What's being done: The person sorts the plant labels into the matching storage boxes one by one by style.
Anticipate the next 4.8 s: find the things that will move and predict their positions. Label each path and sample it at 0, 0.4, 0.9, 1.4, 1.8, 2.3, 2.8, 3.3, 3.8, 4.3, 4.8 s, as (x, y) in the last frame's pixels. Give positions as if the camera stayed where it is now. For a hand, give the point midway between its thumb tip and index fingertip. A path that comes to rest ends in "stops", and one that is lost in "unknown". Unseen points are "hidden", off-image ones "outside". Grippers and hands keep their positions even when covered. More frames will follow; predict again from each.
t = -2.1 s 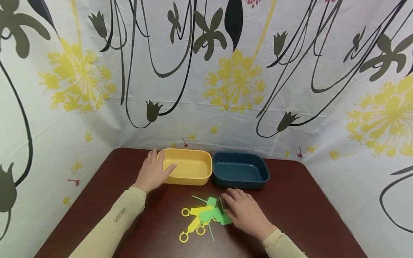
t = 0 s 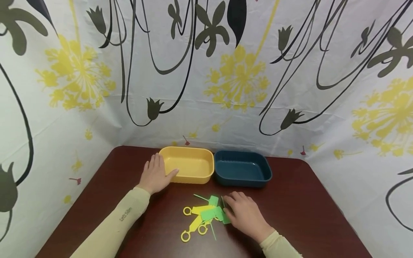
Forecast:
green T-shaped plant label: (226, 216) (226, 216) (227, 216) (227, 217) (229, 218) (226, 215) (225, 213) (223, 203) (225, 192) (227, 180) (231, 167)
right hand: (227, 205) (229, 202) (228, 202) (228, 203) (228, 203) (227, 201) (225, 198) (224, 189) (227, 179) (230, 168) (236, 156)

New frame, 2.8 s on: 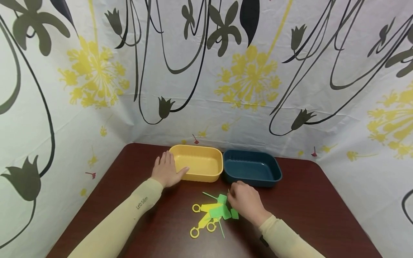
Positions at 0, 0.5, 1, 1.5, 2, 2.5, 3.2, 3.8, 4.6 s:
green T-shaped plant label: (234, 212) (232, 202) (234, 190) (236, 179) (241, 166) (241, 163) (238, 165) (238, 168) (236, 172)
right hand: (234, 196) (234, 188) (237, 178) (240, 167) (246, 155) (245, 152) (242, 155) (242, 158) (242, 163)

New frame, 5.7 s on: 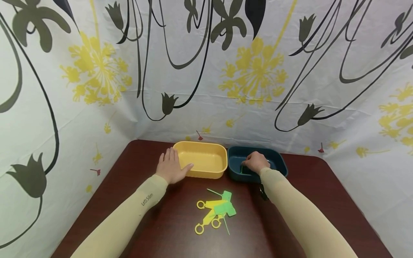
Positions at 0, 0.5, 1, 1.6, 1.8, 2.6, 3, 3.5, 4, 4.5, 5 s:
right hand: (249, 166) (250, 164) (250, 160) (250, 158) (249, 158) (241, 165) (237, 171) (228, 182) (218, 186) (212, 188) (210, 191)

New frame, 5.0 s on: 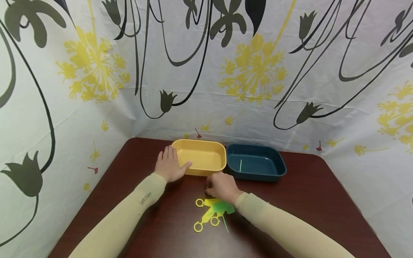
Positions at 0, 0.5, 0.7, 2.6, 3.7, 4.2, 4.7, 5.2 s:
green T-shaped plant label: hidden hidden hidden (234, 195) (238, 181) (240, 174) (244, 168) (247, 164)
right hand: (209, 190) (210, 190) (210, 190) (226, 183) (231, 168) (234, 161) (238, 155) (243, 150)

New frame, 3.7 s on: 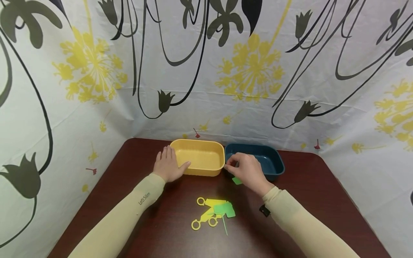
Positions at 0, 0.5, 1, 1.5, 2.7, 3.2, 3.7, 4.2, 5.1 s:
green T-shaped plant label: (236, 180) (239, 173) (242, 167) (246, 163) (251, 167) (251, 168) (253, 169) stops
right hand: (229, 167) (232, 160) (236, 154) (241, 149) (248, 154) (249, 157) (250, 160) (248, 161) (249, 164)

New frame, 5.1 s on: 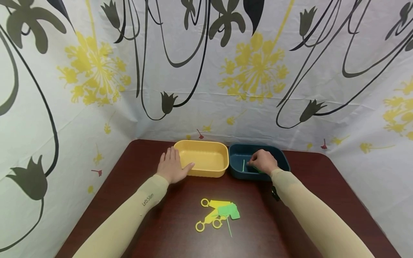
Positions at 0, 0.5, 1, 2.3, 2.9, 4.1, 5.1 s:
right hand: (253, 165) (254, 165) (254, 164) (252, 157) (252, 156) (233, 165) (223, 191)

